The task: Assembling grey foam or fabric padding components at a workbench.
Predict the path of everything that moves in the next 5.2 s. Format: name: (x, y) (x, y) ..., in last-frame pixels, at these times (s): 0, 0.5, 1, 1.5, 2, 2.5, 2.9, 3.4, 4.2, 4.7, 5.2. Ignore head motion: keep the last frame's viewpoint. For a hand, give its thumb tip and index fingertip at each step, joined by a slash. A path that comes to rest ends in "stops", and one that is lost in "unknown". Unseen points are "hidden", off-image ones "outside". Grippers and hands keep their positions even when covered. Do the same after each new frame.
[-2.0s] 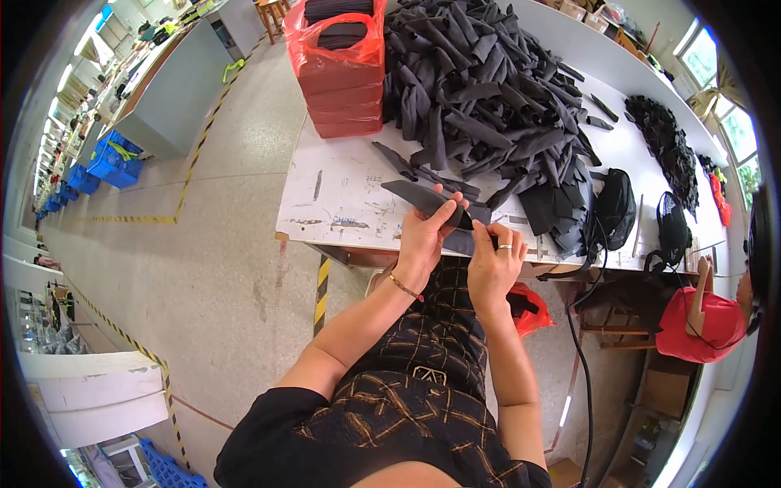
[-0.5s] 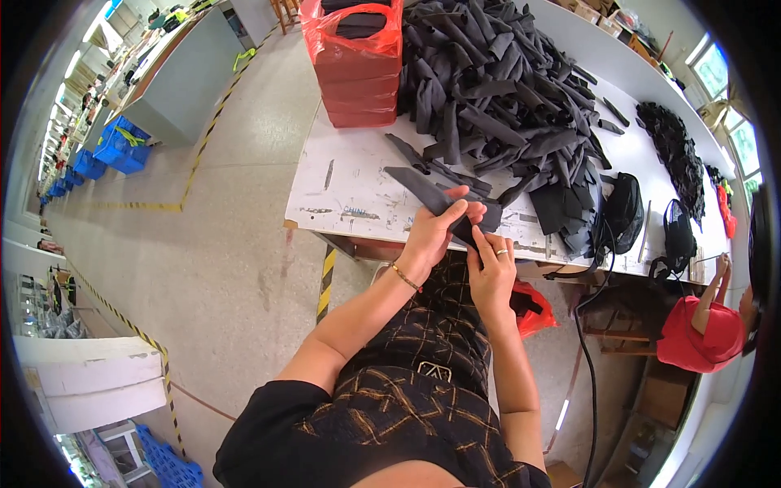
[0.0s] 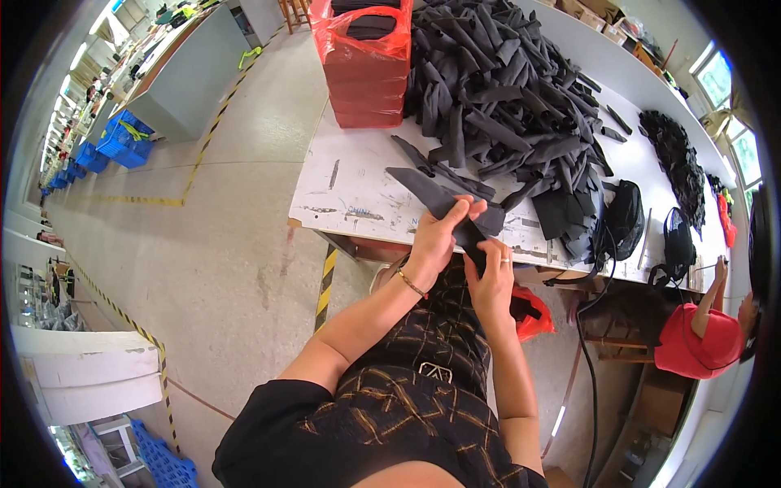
grey fabric sleeve: (433, 198) (436, 203) (420, 207) (411, 209) (415, 196) (450, 209) (468, 234) (461, 237) stops
grey fabric sleeve: (412, 155) (412, 155) (412, 155) (412, 155) (412, 155) (412, 155) (412, 155) (408, 154) (419, 182) (461, 223) (455, 227)
flat black padding strip: hidden hidden hidden hidden hidden hidden hidden (545, 209) (548, 227) (514, 212) (520, 218)
left hand: (463, 201)/(469, 198) (453, 187)/(465, 184) (457, 202)/(473, 202) (457, 204)/(475, 205) (437, 190)/(459, 190) (411, 181)/(419, 178) (380, 186)/(383, 181) (398, 138)/(395, 141) (410, 181)/(421, 179) (443, 236)/(457, 228) (444, 222)/(450, 214)
right hand: (472, 254)/(485, 239) (476, 255)/(484, 243) (475, 245)/(476, 238) (474, 242)/(474, 234) (464, 223)/(466, 227) (475, 220)/(479, 221) (486, 248)/(488, 250) (545, 219)/(553, 214) (559, 248)/(569, 233) (483, 212)/(483, 210) (493, 215)/(483, 222)

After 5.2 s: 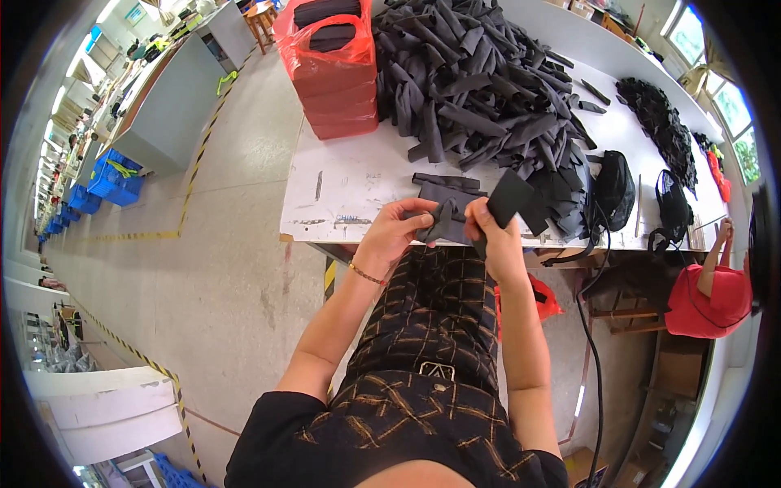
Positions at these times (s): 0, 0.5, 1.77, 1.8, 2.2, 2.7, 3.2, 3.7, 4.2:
grey fabric sleeve: (441, 221) (436, 221) (397, 190) (397, 190) (406, 191) (407, 185) (395, 188) (410, 194) (416, 197)
flat black padding strip: (504, 203) (497, 215) (462, 226) (460, 225) (455, 217) (467, 204) (446, 227) (451, 229) hidden
left hand: (430, 218)/(435, 209) (413, 208)/(427, 201) (402, 187)/(416, 184) (403, 187)/(417, 184) (411, 190)/(421, 186) (422, 192)/(425, 174) (426, 187)/(443, 188) (440, 198)/(459, 199) (424, 184)/(444, 178)
right hand: (476, 204)/(468, 212) (468, 221)/(470, 214) (462, 243)/(475, 208) (461, 244)/(474, 208) (460, 229)/(463, 211) (468, 219)/(466, 203) (449, 243)/(455, 227) (450, 241)/(455, 227) (460, 234)/(461, 229)

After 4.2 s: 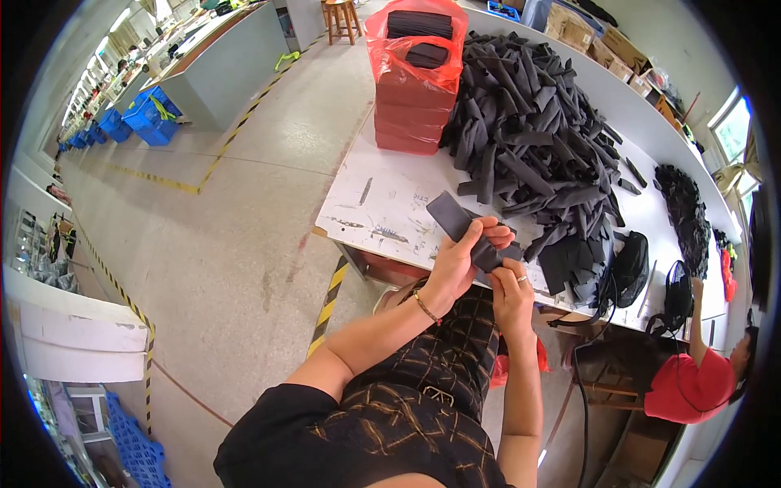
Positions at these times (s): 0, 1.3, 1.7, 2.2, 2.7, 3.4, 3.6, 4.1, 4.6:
grey fabric sleeve: (464, 231) (461, 239) (466, 236) (456, 246) (469, 241) (469, 259) (463, 258) (461, 260) (477, 271)
left hand: (476, 221)/(494, 221) (434, 204)/(440, 203) (430, 202)/(436, 200) (422, 207)/(430, 207) (438, 213)/(445, 211) (448, 227)/(451, 217) (443, 225)/(451, 216) (443, 225)/(456, 227) (458, 246)/(455, 241)
right hand: (492, 276)/(495, 272) (493, 286)/(493, 272) (499, 255)/(501, 254) (488, 250)/(485, 255) (511, 257)/(510, 248) (498, 268)/(492, 266) (496, 271)/(487, 269) (496, 274)/(488, 271) (505, 279)/(504, 279)

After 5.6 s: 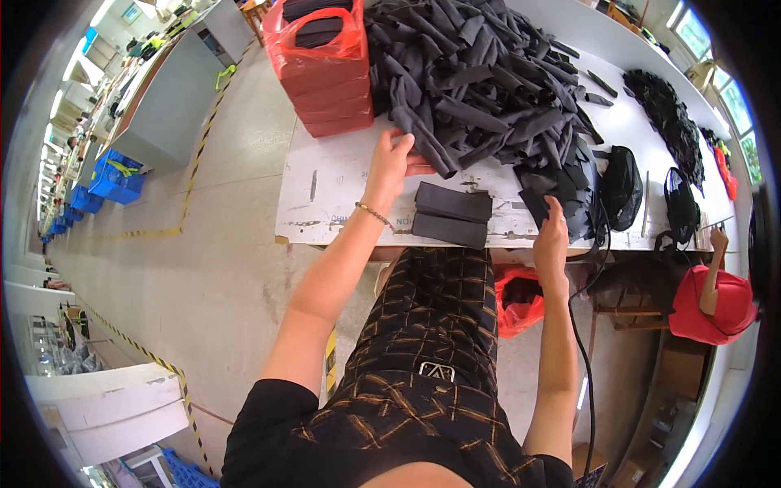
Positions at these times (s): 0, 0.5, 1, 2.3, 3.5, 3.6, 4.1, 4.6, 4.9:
grey fabric sleeve: (425, 144) (410, 171) (401, 166) (401, 171) (404, 195) (404, 198) (409, 201) (415, 202) (424, 204)
flat black padding strip: (537, 207) (499, 220) (486, 226) (464, 205) (458, 225) hidden hidden hidden hidden
left hand: (409, 133)/(413, 136) (422, 179)/(423, 162) (413, 171)/(415, 168) (428, 184)/(427, 158) (417, 181)/(437, 175) (419, 186)/(439, 181) (429, 195)/(450, 191) (386, 183)/(400, 176) (384, 187)/(396, 175)
right hand: (549, 222)/(550, 198) (494, 227)/(506, 215) (482, 238)/(491, 212) (458, 216)/(466, 189) (456, 236)/(459, 228) (453, 233)/(455, 227) (452, 231)/(454, 228) (453, 226)/(460, 219) (481, 207)/(480, 207)

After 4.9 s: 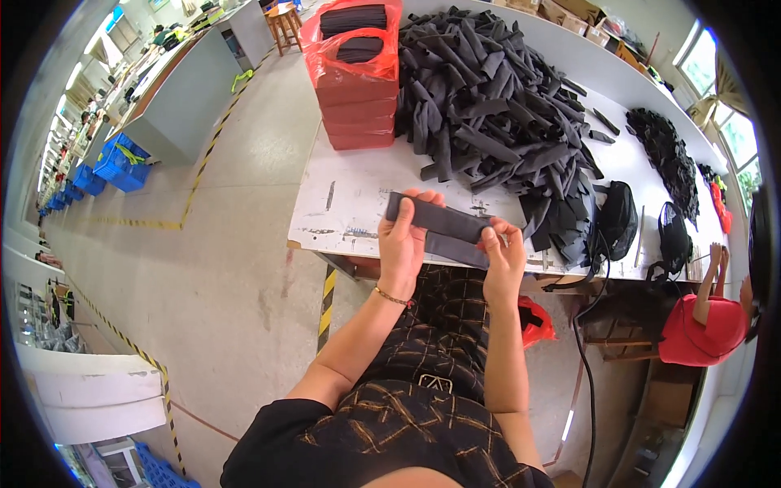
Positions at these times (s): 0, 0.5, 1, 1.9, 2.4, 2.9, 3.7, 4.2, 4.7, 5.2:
grey fabric sleeve: (439, 220) (440, 216) (447, 220) (460, 251) stops
grey fabric sleeve: (442, 152) (442, 152) (442, 152) (442, 152) (442, 152) (442, 152) (428, 159) (423, 174) (435, 193) (435, 197)
flat black padding strip: hidden hidden hidden hidden hidden hidden (512, 210) (509, 220) (541, 254) (484, 245)
left hand: (405, 201)/(416, 191) (407, 192)/(416, 186) (410, 193)/(425, 190) (422, 240)/(419, 224) (437, 239)/(421, 224) (423, 196)/(414, 197) (421, 168)/(429, 172) (418, 175)/(430, 178) (430, 191)/(437, 194) (435, 195)/(440, 196)
right hand: (491, 227)/(489, 227) (471, 235)/(479, 225) (479, 240)/(484, 228) (492, 266)/(494, 258) (486, 253)/(493, 251) (527, 239)/(531, 246) (513, 238)/(524, 231) (512, 242)/(519, 232) (539, 266)/(555, 246) (478, 259)/(488, 235)

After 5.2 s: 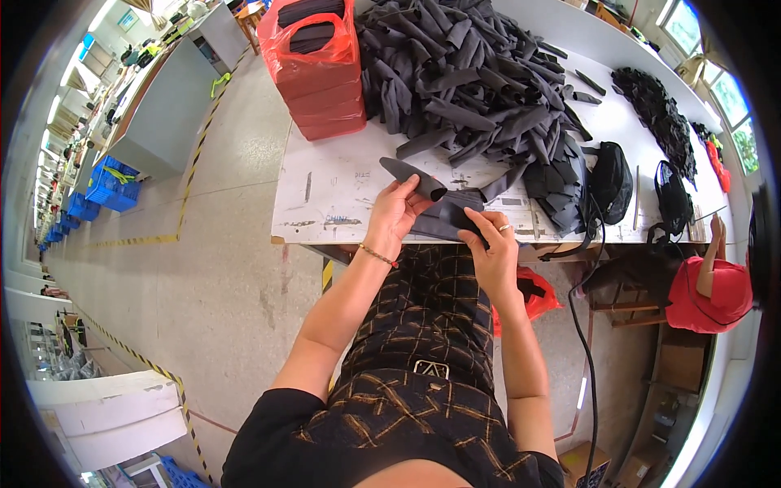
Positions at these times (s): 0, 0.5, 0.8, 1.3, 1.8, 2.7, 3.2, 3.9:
grey fabric sleeve: (412, 177) (422, 179) (421, 178) (422, 178) (420, 175) (420, 173) (391, 168) (406, 193)
flat black padding strip: (467, 221) (468, 208) (467, 203) (466, 201) (464, 198) (465, 195) (448, 208) hidden
left hand: (413, 175)/(419, 175) (418, 176)/(431, 179) (419, 176)/(430, 179) (422, 173)/(431, 178) (423, 173)/(434, 177) (426, 173)/(433, 170) (424, 176)/(434, 162) (411, 176)/(427, 170)
right hand: (462, 236)/(469, 210) (468, 217)/(468, 202) (470, 212)/(471, 197) (469, 210)/(469, 195) (468, 206)/(471, 190) (470, 204)/(471, 187) (440, 220)/(453, 190) (454, 231)/(459, 219)

